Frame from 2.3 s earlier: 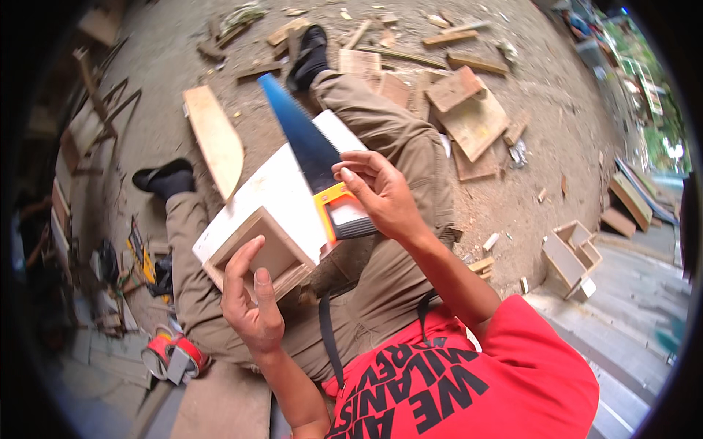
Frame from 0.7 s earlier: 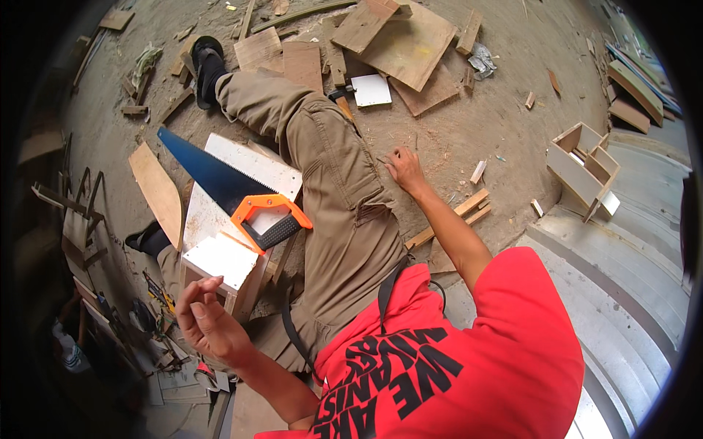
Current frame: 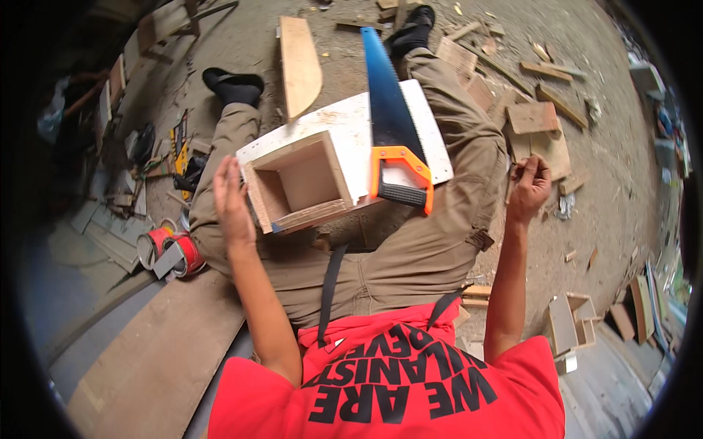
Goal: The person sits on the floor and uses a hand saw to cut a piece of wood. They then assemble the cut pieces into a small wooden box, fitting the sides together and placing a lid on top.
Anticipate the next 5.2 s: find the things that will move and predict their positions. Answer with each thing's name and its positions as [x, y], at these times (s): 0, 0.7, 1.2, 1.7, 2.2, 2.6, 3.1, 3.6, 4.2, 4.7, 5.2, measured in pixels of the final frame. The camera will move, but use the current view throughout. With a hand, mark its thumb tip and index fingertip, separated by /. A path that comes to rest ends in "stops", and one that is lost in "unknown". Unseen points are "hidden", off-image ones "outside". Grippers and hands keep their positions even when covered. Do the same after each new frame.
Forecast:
small open plywood box frame: [297, 183] [326, 185] [344, 194] [348, 187] [348, 188] [348, 187] [349, 188] [349, 187] stops
thin metal nail: [532, 153] [295, 166] [296, 195] [291, 197] [300, 199] hidden hidden hidden hidden hidden hidden
left hand: [230, 169]/[230, 158] [294, 244]/[249, 167] [322, 249]/[263, 176] [321, 226]/[286, 170] [315, 217]/[291, 172] [311, 216]/[284, 171] [307, 213]/[290, 178] [311, 217]/[283, 171] stops
right hand: [534, 158]/[529, 157] [321, 177]/[301, 164] [325, 196]/[306, 187] [320, 197]/[301, 190] [321, 201]/[319, 195] [309, 197]/[306, 198] [309, 202]/[315, 201] [309, 202]/[323, 200] [326, 196]/[337, 195] [345, 194]/[348, 192] [310, 202]/[319, 200]

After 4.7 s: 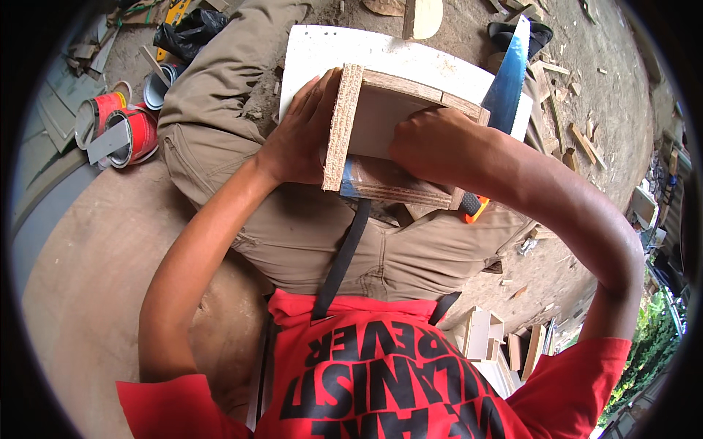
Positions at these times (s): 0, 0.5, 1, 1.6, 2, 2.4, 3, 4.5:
right hand: [414, 161]/[414, 159] [370, 149]/[380, 151] [375, 154]/[386, 157] [403, 156]/[410, 158] [396, 152]/[402, 152] [369, 155]/[373, 155] [406, 152]/[410, 155] [412, 158]/[412, 158]

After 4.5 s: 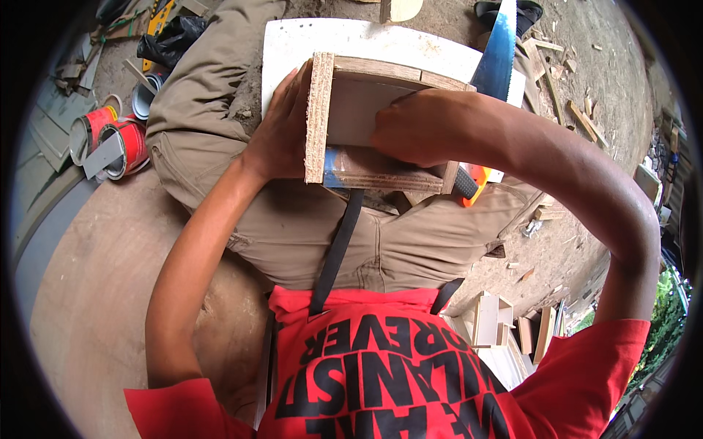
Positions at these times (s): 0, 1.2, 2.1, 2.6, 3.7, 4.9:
small open plywood box frame: [384, 124] [358, 58] [572, 135] [554, 126] [509, 193] [529, 218]
small white plywood panel: hidden [382, 143] [372, 103] [360, 103] [391, 124] [385, 98]
left hand: [334, 150]/[329, 79] [330, 114]/[304, 54] [352, 132]/[375, 100] [351, 171]/[363, 130] [404, 114]/[393, 64] [369, 80]/[350, 41]
right hand: [399, 145]/[400, 145] [490, 130]/[489, 111] [577, 194]/[570, 178] [559, 185]/[554, 174] [502, 209]/[497, 223] [534, 120]/[571, 103]

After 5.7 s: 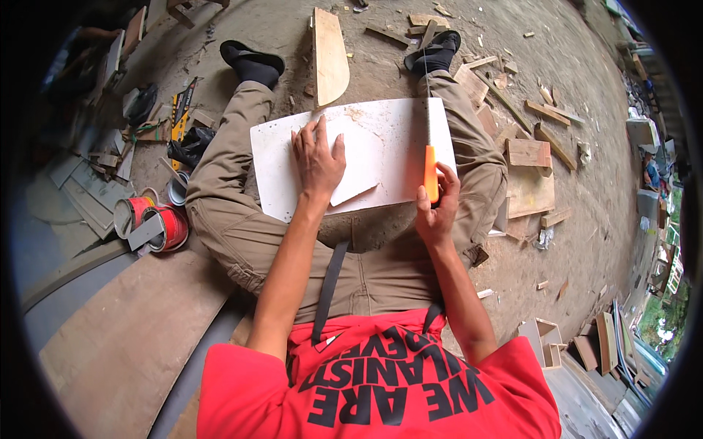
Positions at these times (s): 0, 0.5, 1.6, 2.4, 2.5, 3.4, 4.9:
hand saw with blue blade and orange handle: [429, 134] [430, 134] [401, 135] [410, 136] [421, 136] [436, 138] [428, 134]
small white plywood panel: [343, 165] [343, 164] [356, 143] [356, 142] [355, 141] [370, 158] [352, 149]
left hand: [342, 137]/[322, 118] [335, 127]/[319, 124] [358, 122]/[347, 102] [373, 156]/[374, 120] [377, 153]/[371, 115] [381, 173]/[348, 114] [369, 130]/[343, 105]
right hand: [417, 188]/[441, 164] [418, 181]/[439, 162] [403, 197]/[419, 168] [416, 200]/[429, 173] [423, 196]/[437, 172] [432, 189]/[444, 169] [424, 187]/[435, 165]

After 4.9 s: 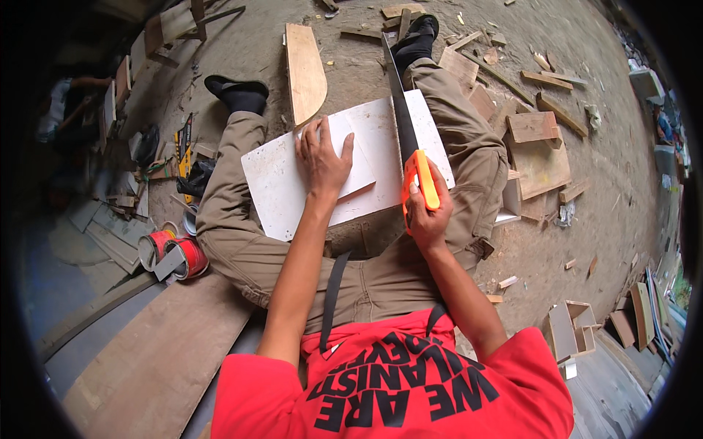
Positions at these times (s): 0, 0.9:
hand saw with blue blade and orange handle: [406, 132] [515, 238]
left hand: [352, 138]/[323, 118] [358, 139]/[340, 115]
right hand: [413, 186]/[422, 161] [479, 238]/[503, 236]

